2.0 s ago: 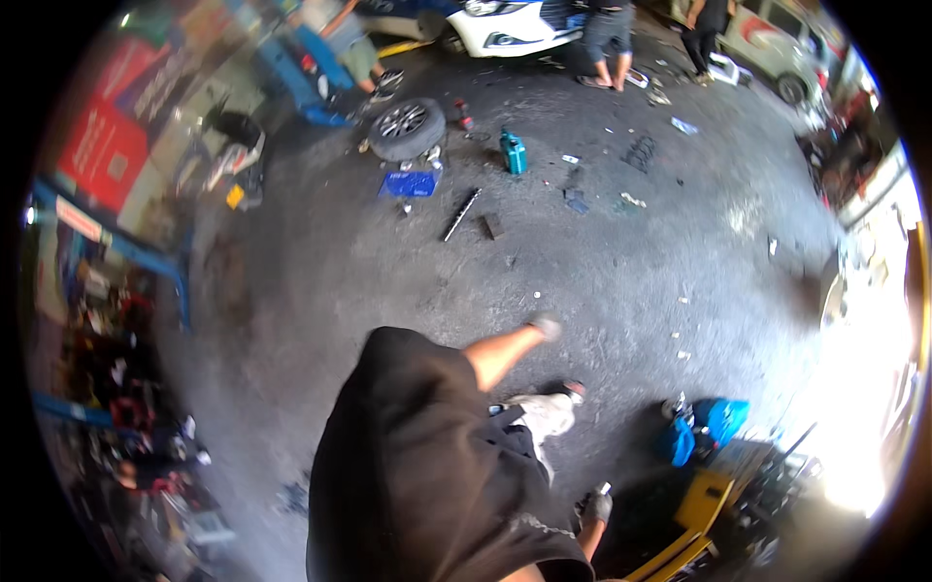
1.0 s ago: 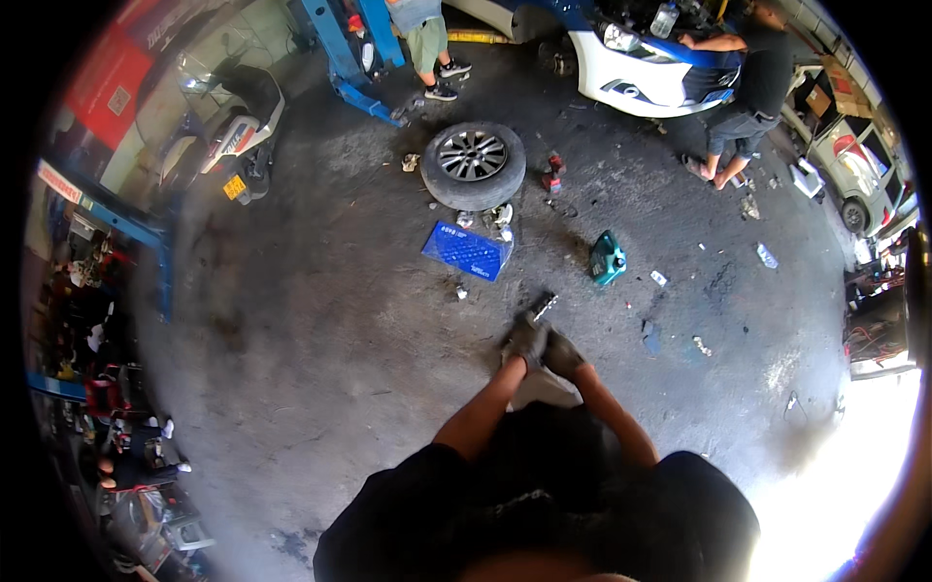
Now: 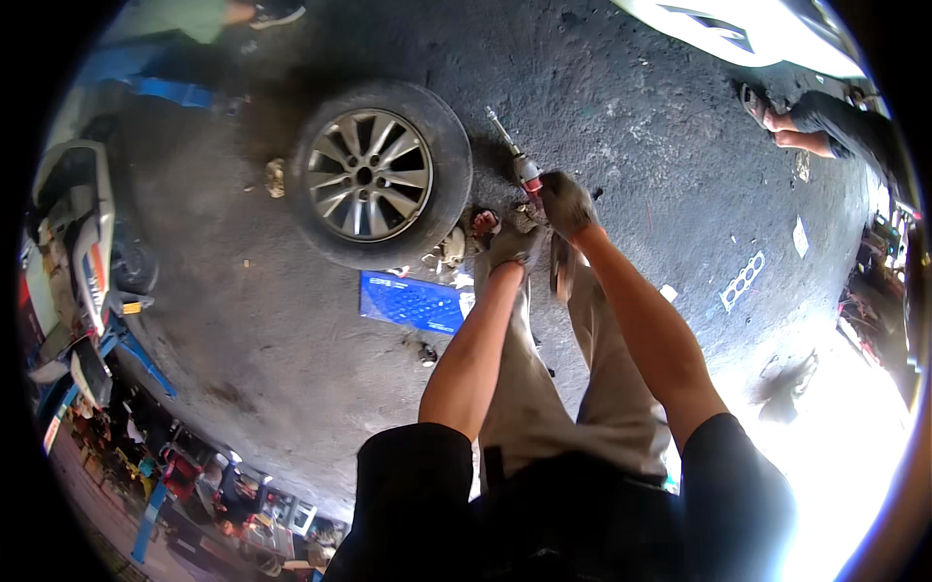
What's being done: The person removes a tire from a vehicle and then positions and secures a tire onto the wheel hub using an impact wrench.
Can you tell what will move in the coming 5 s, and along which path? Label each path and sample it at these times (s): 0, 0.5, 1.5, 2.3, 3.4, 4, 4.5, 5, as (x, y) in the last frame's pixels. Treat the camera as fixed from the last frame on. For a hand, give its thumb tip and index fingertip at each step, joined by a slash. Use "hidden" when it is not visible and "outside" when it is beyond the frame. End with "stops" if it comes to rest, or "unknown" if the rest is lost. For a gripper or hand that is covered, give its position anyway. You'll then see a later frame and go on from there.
car wheel with tire and silver rim: (376, 175) (376, 175) (393, 173) (441, 84) outside (429, 39) (453, 0) outside
red cordless impact wrench: (529, 175) (540, 190) hidden (587, 191) stops
long thin metal socket bit: (498, 125) (502, 37) hidden hidden hidden (638, 59) stops
chrome lug socket: hidden (551, 193) hidden hidden (420, 197) hidden hidden hidden
left hand: (538, 218)/(500, 199) (564, 191)/(540, 181) (580, 193)/(560, 198) (548, 247)/(544, 245) (394, 152)/(408, 148) (372, 32)/(398, 35) (382, 13)/(413, 11) outside
right hand: (541, 184)/(544, 173) (494, 62)/(495, 69) (425, 160)/(414, 142) (376, 61)/(375, 60) outside outside outside unknown

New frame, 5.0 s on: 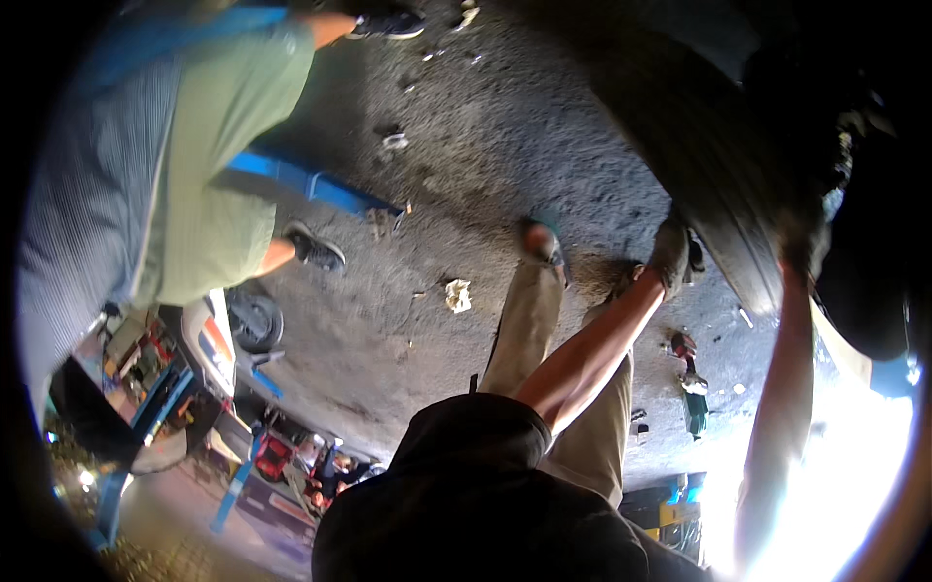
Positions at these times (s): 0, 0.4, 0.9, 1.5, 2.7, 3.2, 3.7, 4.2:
car wheel with tire and silver rim: (699, 160) (724, 135) (712, 145) (697, 47) (698, 100) (718, 129) (748, 124) (745, 106)
chrome lug socket: hidden hidden hidden hidden (618, 164) (668, 188) (685, 130) (720, 127)
left hand: (677, 203)/(695, 231) (710, 193)/(691, 154) (711, 172)/(703, 152) (679, 67)/(684, 49) (681, 140)/(682, 139) (728, 175)/(714, 186) (755, 131)/(739, 128) (770, 133)/(766, 131)
right hand: (790, 192)/(804, 172) (802, 118)/(812, 114) (786, 148)/(802, 145) (723, 155)/(743, 156) (616, 97)/(622, 89) (622, 104)/(620, 95) (680, 104)/(680, 98) (650, 78)/(643, 71)

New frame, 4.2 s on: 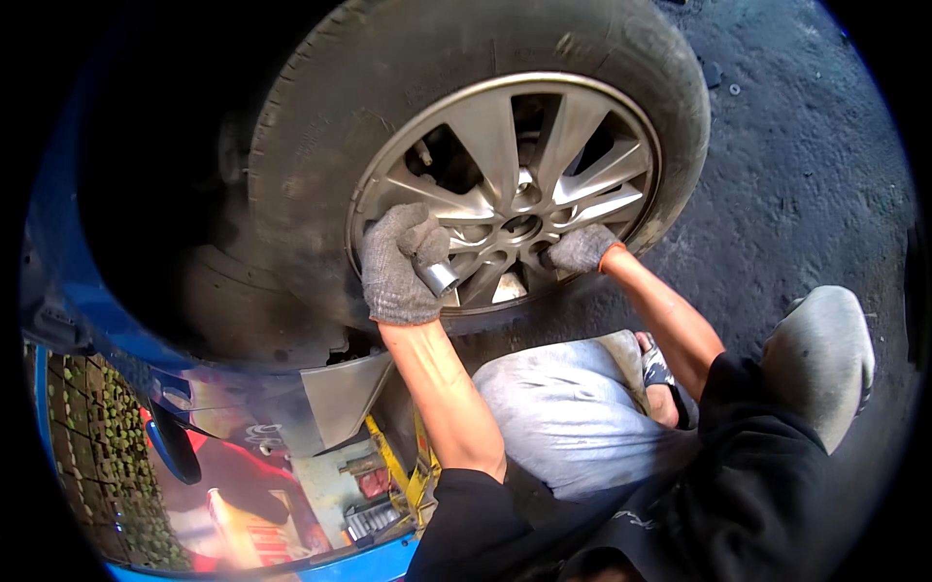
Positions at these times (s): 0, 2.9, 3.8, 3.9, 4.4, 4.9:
car wheel with tire and silver rim: (488, 175) (567, 208) hidden hidden hidden (570, 181)
chrome lug socket: (438, 278) hidden hidden hidden (613, 455) (579, 449)
left hand: (414, 204)/(397, 232) (562, 479)/(565, 487) (593, 478)/(592, 480) (595, 481)/(595, 481) (603, 430)/(595, 425) (566, 422)/(555, 421)
right hand: (552, 259)/(559, 256) (568, 201)/(571, 190) unknown

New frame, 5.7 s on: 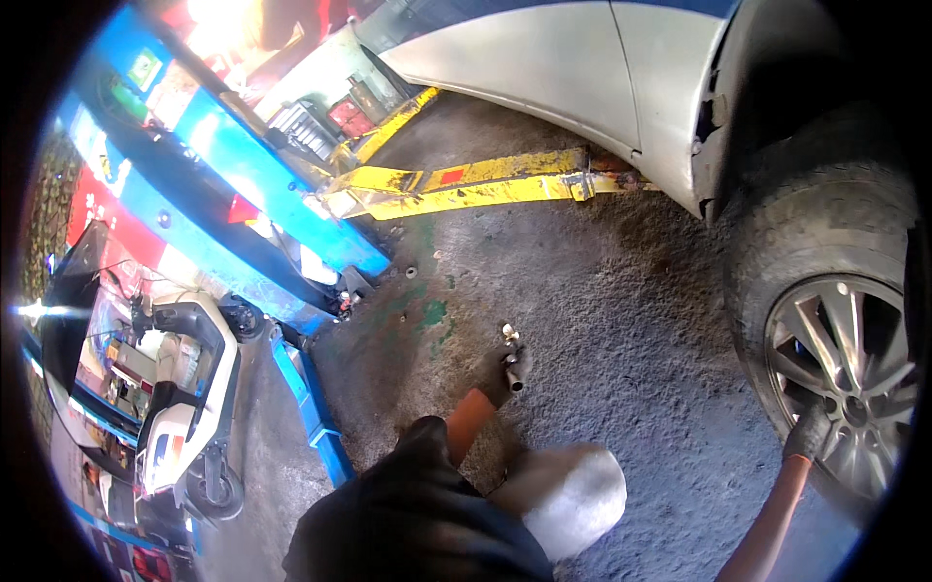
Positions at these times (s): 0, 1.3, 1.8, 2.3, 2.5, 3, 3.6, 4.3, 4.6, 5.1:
car wheel with tire and silver rim: (833, 356) (848, 331) (848, 365) (834, 344) stops
chrome lug socket: (514, 381) (742, 414) (736, 415) (730, 415) (728, 415) hidden hidden hidden hidden hidden
handful of chrome lug nuts: (511, 358) (746, 436) (741, 434) (737, 432) (735, 432) hidden hidden hidden hidden hidden
chrome lug nut: hidden hidden hidden hidden hidden (731, 476) (835, 435) stops
left hand: (517, 349)/(519, 350) (782, 428)/(784, 428) (742, 444)/(741, 449) (746, 432)/(752, 435) (743, 442)/(744, 447) (727, 431)/(724, 435) (747, 434)/(751, 438) (751, 444)/(759, 436) (736, 447)/(744, 436) (738, 443)/(742, 432)
right hand: (819, 394)/(818, 391) (802, 392)/(798, 393) unknown

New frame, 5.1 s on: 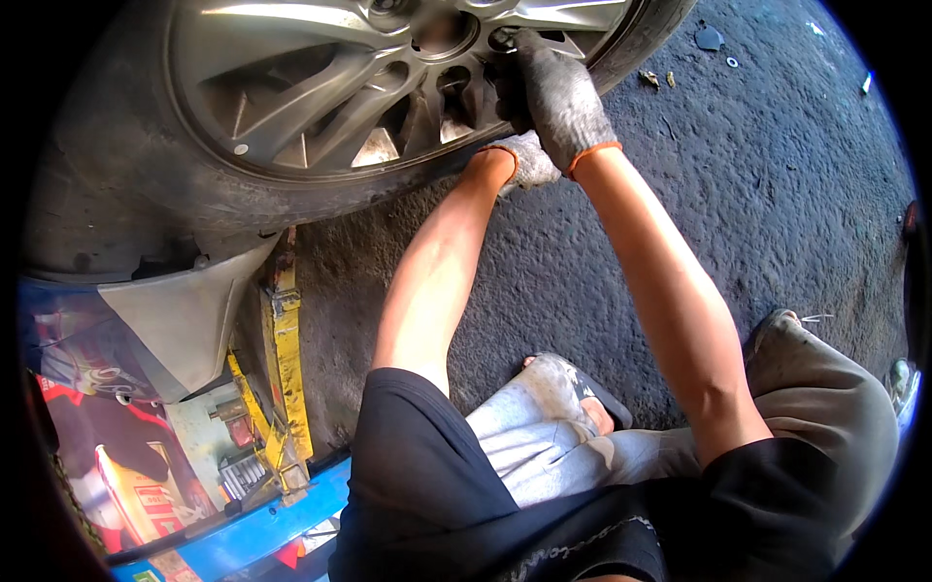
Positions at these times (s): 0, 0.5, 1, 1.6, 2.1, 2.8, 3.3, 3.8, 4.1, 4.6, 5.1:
chrome lug socket: hidden hidden hidden hidden hidden (518, 172) (504, 192) (496, 219) (491, 235) (484, 219) (482, 245)
handful of chrome lug nuts: hidden hidden hidden hidden hidden (546, 161) (528, 192) (513, 204) (518, 230) (508, 209) (503, 232)
chrome lug nut: hidden hidden hidden hidden hidden hidden (572, 78) (534, 11) (540, 5) outside hidden
left hand: (558, 169)/(556, 156) (558, 104)/(552, 83) (557, 157)/(555, 147) (559, 170)/(555, 165) (554, 173)/(551, 170) (578, 142)/(570, 151) (553, 182)/(550, 191) (524, 197)/(518, 205) (539, 214)/(541, 225) (521, 202)/(517, 210) (518, 218)/(516, 228)
right hand: (514, 37)/(498, 62) (509, 44)/(521, 43) (495, 39)/(497, 59) (516, 35)/(525, 48) (526, 48)/(510, 64) (573, 165)/(580, 153) (569, 72)/(563, 67) (510, 28)/outside (518, 15)/outside outside outside

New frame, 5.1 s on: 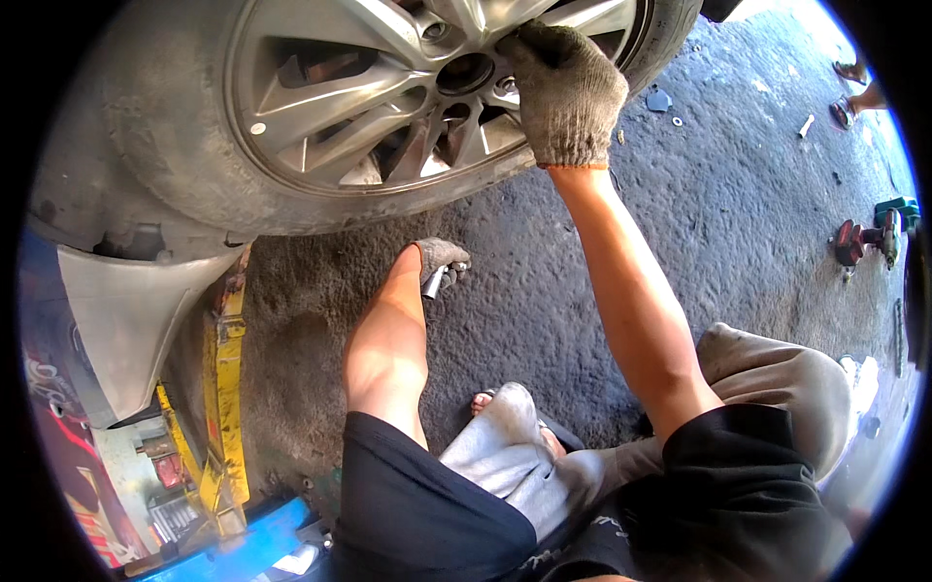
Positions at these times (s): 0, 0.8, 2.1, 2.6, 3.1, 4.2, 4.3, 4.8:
chrome lug socket: (434, 282) (400, 277) (385, 269) (394, 271) (408, 263) (484, 238) (482, 241) (455, 258)
handful of chrome lug nuts: (454, 271) (418, 266) (403, 260) (415, 257) (431, 251) hidden hidden hidden
chrome lug nut: hidden hidden hidden (566, 32) (583, 41) stops
chrome lug nut: hidden hidden hidden hidden hidden (533, 132) (515, 107) (500, 101)
left hand: (469, 258)/(467, 268) (433, 249)/(430, 256) (416, 245)/(414, 255) (425, 247)/(422, 255) (435, 241)/(432, 253) (523, 211)/(517, 227) (520, 218)/(513, 231) (494, 236)/(486, 248)
right hand: (505, 46)/(517, 39) (442, 64)/(449, 45) (464, 71)/(485, 52) (479, 61)/(490, 51) (469, 83)/(474, 88) (542, 138)/(540, 130) (521, 117)/(527, 110) (505, 105)/(503, 106)

